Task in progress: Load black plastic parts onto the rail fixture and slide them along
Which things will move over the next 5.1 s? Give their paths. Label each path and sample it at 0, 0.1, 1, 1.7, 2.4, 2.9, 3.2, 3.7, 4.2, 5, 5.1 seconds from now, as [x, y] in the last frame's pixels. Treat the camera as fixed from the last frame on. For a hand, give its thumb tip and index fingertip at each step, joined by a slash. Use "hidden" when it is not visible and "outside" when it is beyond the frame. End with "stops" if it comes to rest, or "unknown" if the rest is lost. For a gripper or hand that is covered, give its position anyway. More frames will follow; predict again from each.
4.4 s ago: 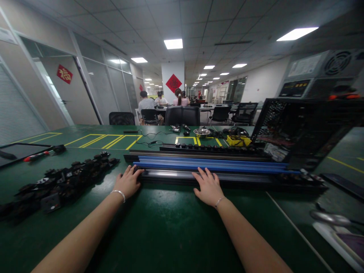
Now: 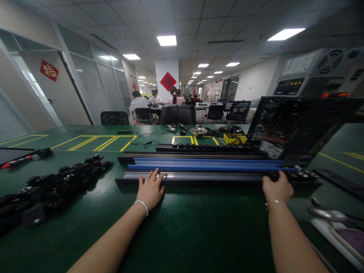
small black plastic part: [274, 177] [274, 177] hidden [263, 176] [254, 176] [250, 176] [248, 176] [244, 176] [240, 176] [229, 175] [227, 175]

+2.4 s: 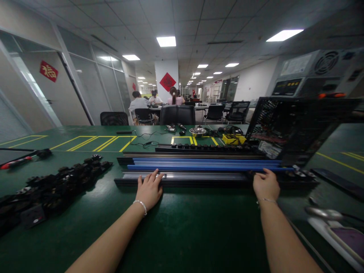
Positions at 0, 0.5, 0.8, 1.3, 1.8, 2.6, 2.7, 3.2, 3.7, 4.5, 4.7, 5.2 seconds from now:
small black plastic part: [252, 175] [248, 175] [246, 175] [243, 175] [238, 175] [227, 175] [226, 175] [220, 175] [217, 175] [206, 174] [204, 175] [198, 175]
right hand: [258, 176]/[263, 169] [255, 175]/[259, 169] [254, 175]/[255, 169] [251, 174]/[252, 169] [247, 173]/[245, 169] [236, 173]/[232, 171] [235, 173]/[231, 171] [230, 174]/[225, 172] [226, 174]/[221, 172] [217, 178]/[210, 174] [215, 178]/[208, 174] [211, 182]/[201, 175]

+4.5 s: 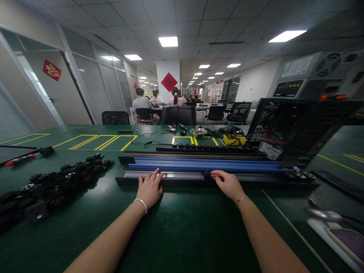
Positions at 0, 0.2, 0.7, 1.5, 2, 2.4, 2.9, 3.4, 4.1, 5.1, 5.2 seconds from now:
small black plastic part: [206, 174] [204, 175] [198, 175] [191, 175] [188, 175] [184, 175] [183, 175] [182, 175] [172, 172] [159, 171] [157, 171]
left hand: [160, 186]/[164, 174] [160, 187]/[164, 174] [160, 186]/[164, 174] [160, 187]/[164, 174] [161, 187]/[164, 173] [162, 188]/[165, 172] [181, 200]/[185, 178] [190, 193]/[189, 174] [179, 191]/[178, 173] [164, 188]/[165, 173] [163, 188]/[164, 173]
right hand: [217, 178]/[210, 174] [215, 178]/[208, 174] [211, 181]/[201, 175] [206, 184]/[195, 176] [204, 186]/[191, 176] [201, 187]/[188, 177] [199, 188]/[191, 172] [199, 186]/[195, 172] unknown

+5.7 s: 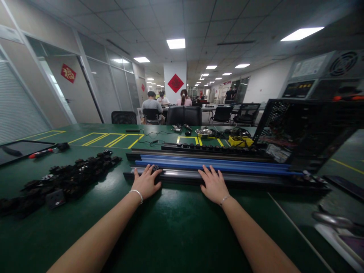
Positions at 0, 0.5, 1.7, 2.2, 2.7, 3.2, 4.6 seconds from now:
small black plastic part: [154, 168] [147, 168] hidden hidden hidden hidden hidden
left hand: [160, 182]/[161, 170] [154, 181]/[155, 170] [143, 180]/[144, 169] [139, 180]/[140, 169] [136, 178]/[137, 169] [132, 177]/[133, 168] [90, 164]/[82, 163]

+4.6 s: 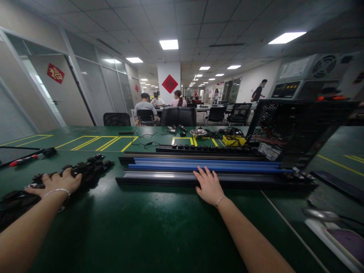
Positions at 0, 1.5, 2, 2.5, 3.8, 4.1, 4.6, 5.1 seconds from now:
small black plastic part: hidden hidden hidden hidden [263, 175] [259, 175] [253, 175] [246, 175]
left hand: [79, 170]/[70, 169] [167, 185]/[167, 176] stops

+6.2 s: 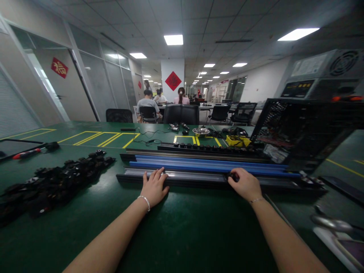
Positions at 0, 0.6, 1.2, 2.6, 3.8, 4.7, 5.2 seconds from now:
small black plastic part: [234, 177] [228, 176] [220, 176] [207, 174] [194, 175] [187, 174] [182, 173]
right hand: [231, 177]/[231, 175] [226, 177]/[225, 174] [218, 176]/[218, 174] [209, 178]/[208, 172] [203, 185]/[197, 173] [199, 191]/[191, 177] [198, 192]/[187, 176]

